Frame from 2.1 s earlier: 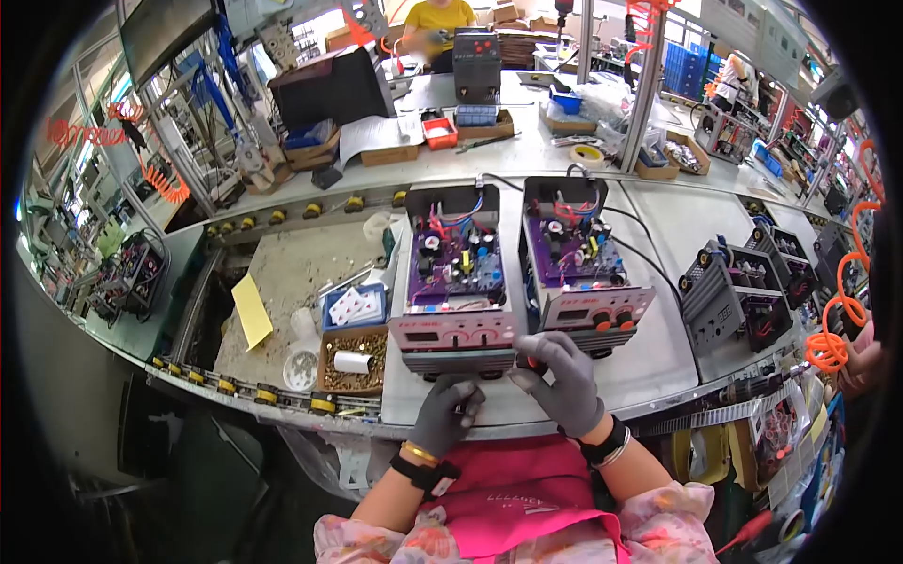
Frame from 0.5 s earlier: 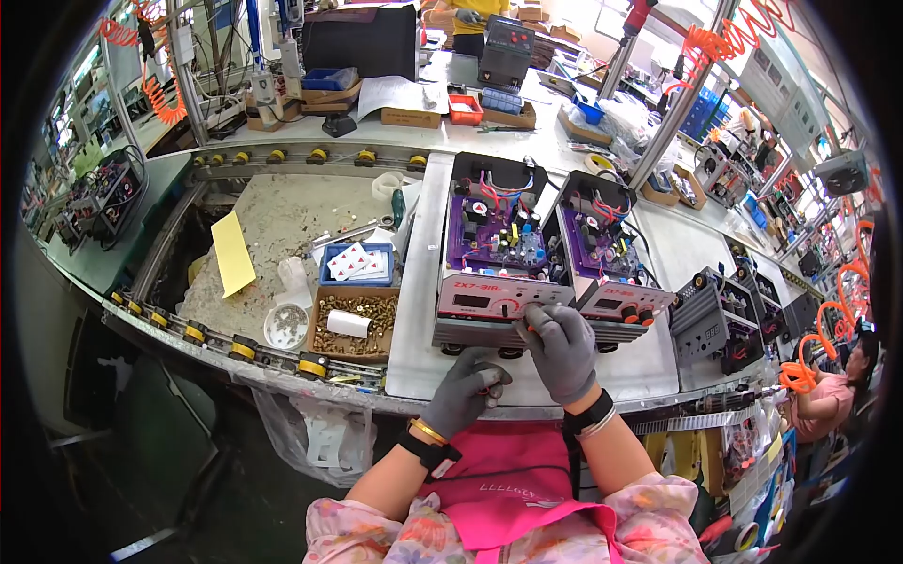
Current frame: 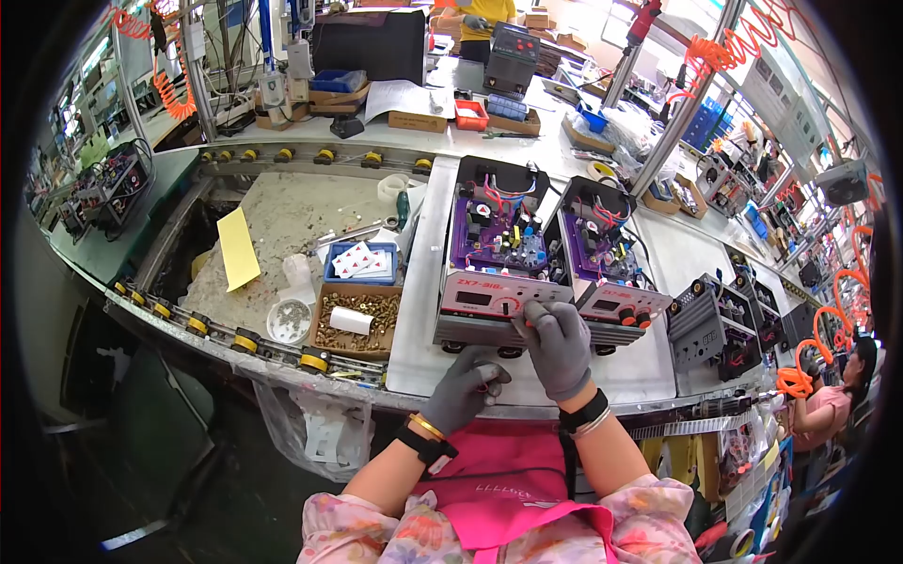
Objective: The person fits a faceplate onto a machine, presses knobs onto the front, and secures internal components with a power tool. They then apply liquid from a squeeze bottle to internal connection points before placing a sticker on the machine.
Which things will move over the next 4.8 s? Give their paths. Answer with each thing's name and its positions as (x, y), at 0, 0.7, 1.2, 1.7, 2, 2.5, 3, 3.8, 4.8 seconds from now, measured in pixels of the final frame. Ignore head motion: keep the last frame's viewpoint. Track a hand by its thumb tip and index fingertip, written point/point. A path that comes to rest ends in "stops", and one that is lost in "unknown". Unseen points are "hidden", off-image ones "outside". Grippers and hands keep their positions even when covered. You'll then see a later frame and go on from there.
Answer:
open welding machine with purple circuit board: (499, 254) (499, 254) (499, 254) (499, 254) (499, 254) (499, 254) (499, 254) (499, 254) (502, 182)
open welding machine with purple circuit board: (607, 262) (607, 262) (607, 262) (607, 262) (607, 262) (607, 262) (607, 262) (607, 262) (553, 257)
orange and black control knob: hidden hidden (548, 361) (527, 333) (513, 322) (511, 321) (434, 169) stops
left hand: (488, 366)/(497, 354) (481, 359)/(508, 352) (479, 358)/(502, 352) (479, 361)/(495, 349) (477, 361)/(492, 348) (479, 363)/(494, 347) (481, 365)/(496, 350) (489, 378)/(483, 356) (426, 171)/(445, 179)
right hand: (523, 323)/(534, 312) (491, 392)/(489, 374) (529, 376)/(529, 356) (519, 336)/(524, 315) (506, 321)/(509, 305) (500, 317)/(500, 310) (499, 329)/(516, 300) (553, 331)/(575, 287) (521, 370)/(534, 339)

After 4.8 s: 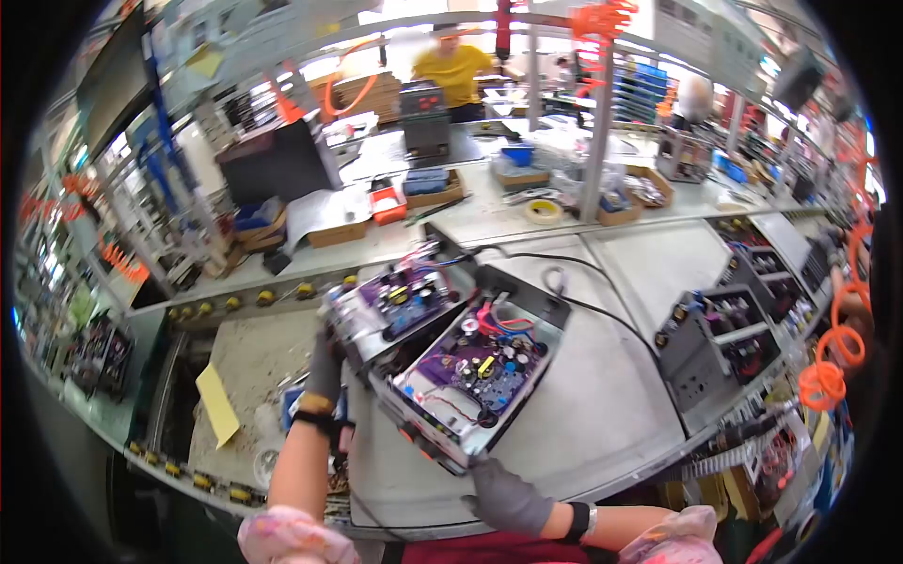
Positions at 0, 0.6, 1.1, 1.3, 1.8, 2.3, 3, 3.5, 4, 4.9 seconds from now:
open welding machine with purple circuit board: (476, 369) (415, 376) (453, 365) (455, 364) (446, 370) stops
pair of black power cords: (600, 289) (600, 289) (600, 289) (621, 319) (592, 375) (605, 424) (514, 503) (562, 461) (549, 475) (176, 448)
flat gray conveyor pallet: (522, 402) (522, 402) (522, 402) (522, 402) (522, 402) (522, 402) (522, 402) (522, 402) (522, 402) (509, 387)
left hand: (321, 318)/(349, 313) (374, 467)/(333, 411) (413, 454)/(377, 425) (412, 449)/(384, 428) (395, 453)/(371, 422) (569, 531)/(560, 477) (352, 543)/(369, 530) (360, 374)/(351, 371) (297, 484)/(282, 473) (357, 519)/(333, 496)
right hand: (465, 497)/(475, 462) (553, 251)/(542, 241) (528, 266)/(516, 277) (579, 320)/(569, 328) (606, 447)/(603, 445) (636, 454)/(610, 485) (598, 455)/(581, 465) (604, 438)/(588, 439) (591, 434)/(591, 428) (635, 409)/(648, 391)

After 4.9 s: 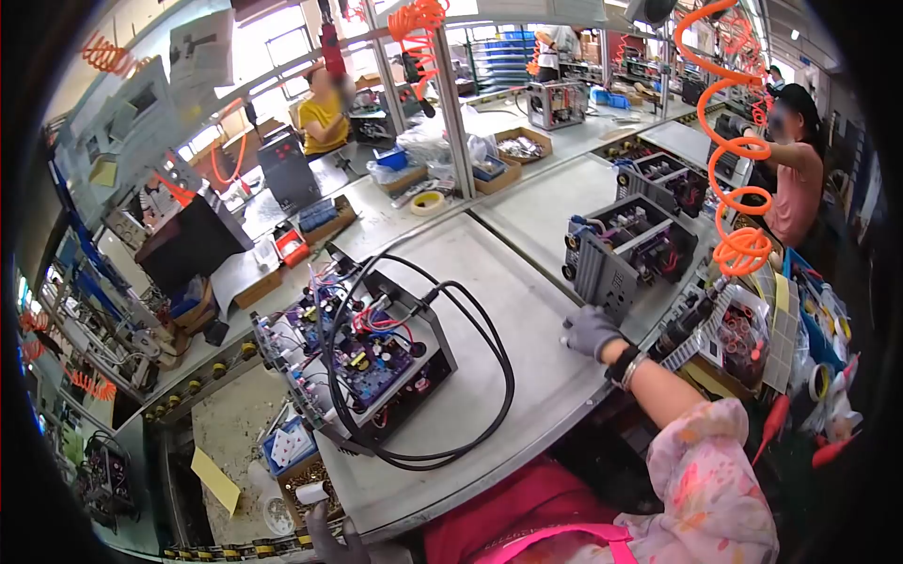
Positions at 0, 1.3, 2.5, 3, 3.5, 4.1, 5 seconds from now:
flat gray conveyor pallet: (444, 367) hidden (210, 465) (200, 468) (195, 466) (202, 473) (202, 473)
flat gray conveyor pallet: (578, 226) (578, 226) (576, 238) (584, 225) (581, 219) (579, 222) (441, 377)

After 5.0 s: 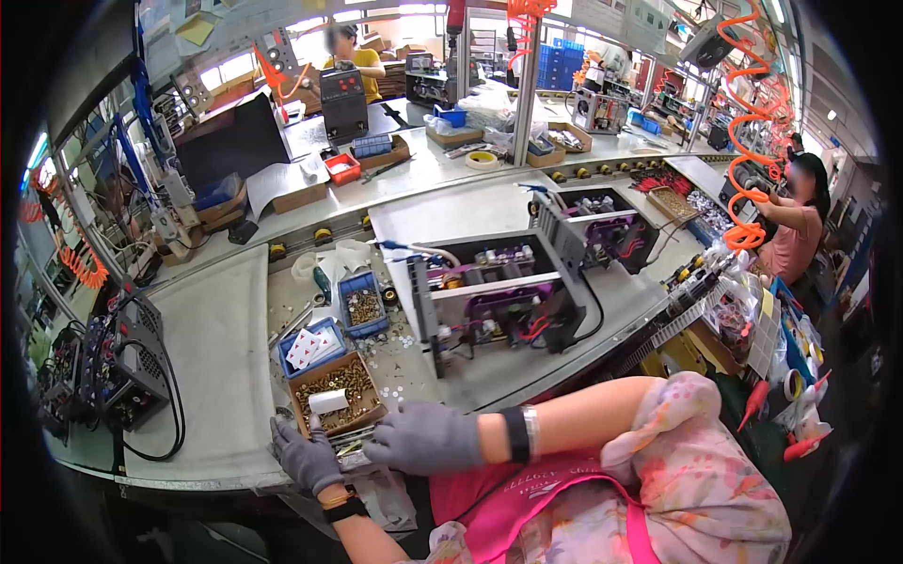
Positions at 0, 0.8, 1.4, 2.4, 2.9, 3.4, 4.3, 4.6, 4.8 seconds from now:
flat gray conveyor pallet: (508, 282) (487, 288) stops
dark gray welder chassis with metal crossbar: (494, 299) (473, 299) (511, 306) (528, 307) stops
dark gray welder chassis with metal crossbar: (600, 233) (578, 224) (492, 213) (445, 240) stops
left hand: (311, 419)/(278, 419) (411, 291)/(383, 276) (469, 307)/(432, 289) (369, 390)/(356, 364) (353, 386)/(351, 380) (332, 377)/(331, 367) (326, 375)/(327, 362) (315, 362)/(327, 356) (328, 365)/(331, 354)
right hand: (397, 446)/(384, 437) (587, 223)/(581, 215) (487, 209)/(478, 203) (617, 208)/(605, 197) (730, 251)/(727, 238) (722, 258)/(735, 255) (681, 275)/(708, 272) stops

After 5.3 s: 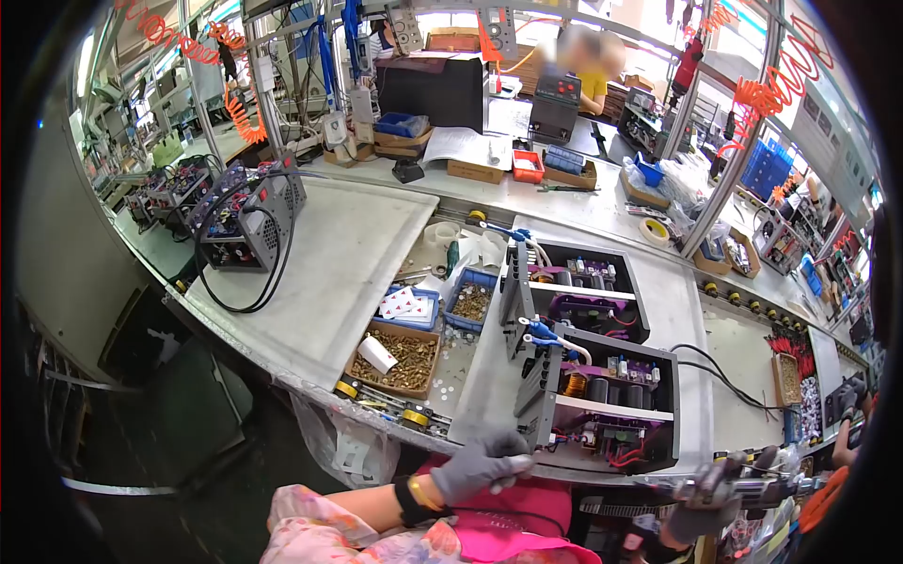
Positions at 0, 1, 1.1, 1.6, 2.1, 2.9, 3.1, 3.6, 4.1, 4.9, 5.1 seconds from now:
pneumatic screwdriver with orange coiled hose: (734, 491) (654, 512) (654, 518) (753, 478) (800, 455) (788, 347) (775, 340) (739, 318) (731, 310) (727, 309) (724, 304)
white wire with blue terminal sleeve: (562, 343) (562, 343) (562, 343) (562, 343) (601, 336) (654, 350) (654, 356) (646, 370) (643, 368) (616, 357) (609, 354)
small brass screw: hidden (532, 476) (544, 481) (614, 438) (720, 395) (721, 342) (709, 354) (688, 370) (679, 369) hidden hidden
left hand: (523, 456)/(525, 457) (516, 459)/(531, 477) (516, 458)/(531, 479) (539, 364)/(537, 363) (613, 322)/(593, 318) (644, 365)/(621, 351) (645, 370)/(622, 358) (644, 378)/(614, 366) (642, 367)/(631, 356) (641, 356)/(636, 352) (636, 358)/(626, 345)
right hand: (739, 491)/(739, 454) (616, 525)/(693, 448) (613, 532)/(692, 463) (757, 507)/(811, 417) (797, 484)/(832, 428) (762, 343)/(790, 298) (743, 336)/(767, 294) (715, 325)/(724, 290) (710, 308)/(715, 292) (701, 313)/(709, 290) (699, 311)/(707, 290)

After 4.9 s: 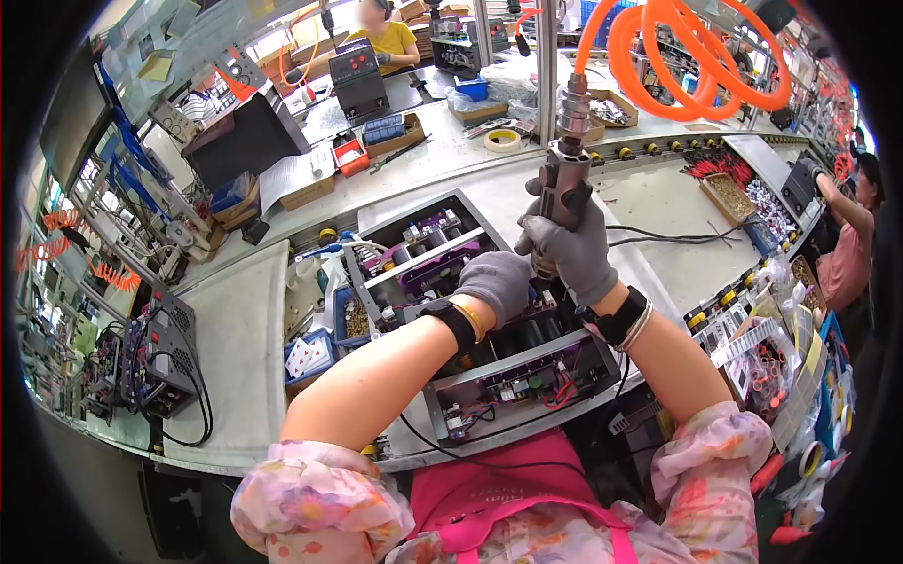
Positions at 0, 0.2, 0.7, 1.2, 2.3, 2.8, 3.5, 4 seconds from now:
pneumatic screwdriver with orange coiled hose: (562, 197) (552, 193) (543, 205) (552, 134) (574, 176) (620, 173) (576, 161) (535, 190)
blue wire with ring terminal: hidden hidden hidden hidden hidden (412, 329) (484, 273) (503, 298)
left hand: (515, 289)/(511, 285) (510, 294)/(497, 283) (490, 292)/(484, 284) (404, 275)/(423, 274) (429, 237)/(452, 252) (383, 338)/(384, 321) (493, 286)/(477, 293) (493, 312)/(488, 305)
right hand: (531, 220)/(532, 186) (527, 219)/(529, 188) (514, 222)/(511, 201) (528, 133)/(518, 98) (519, 187)/(540, 131) (570, 170)/(593, 122) (537, 176)/(541, 121) (496, 224)/(488, 174)

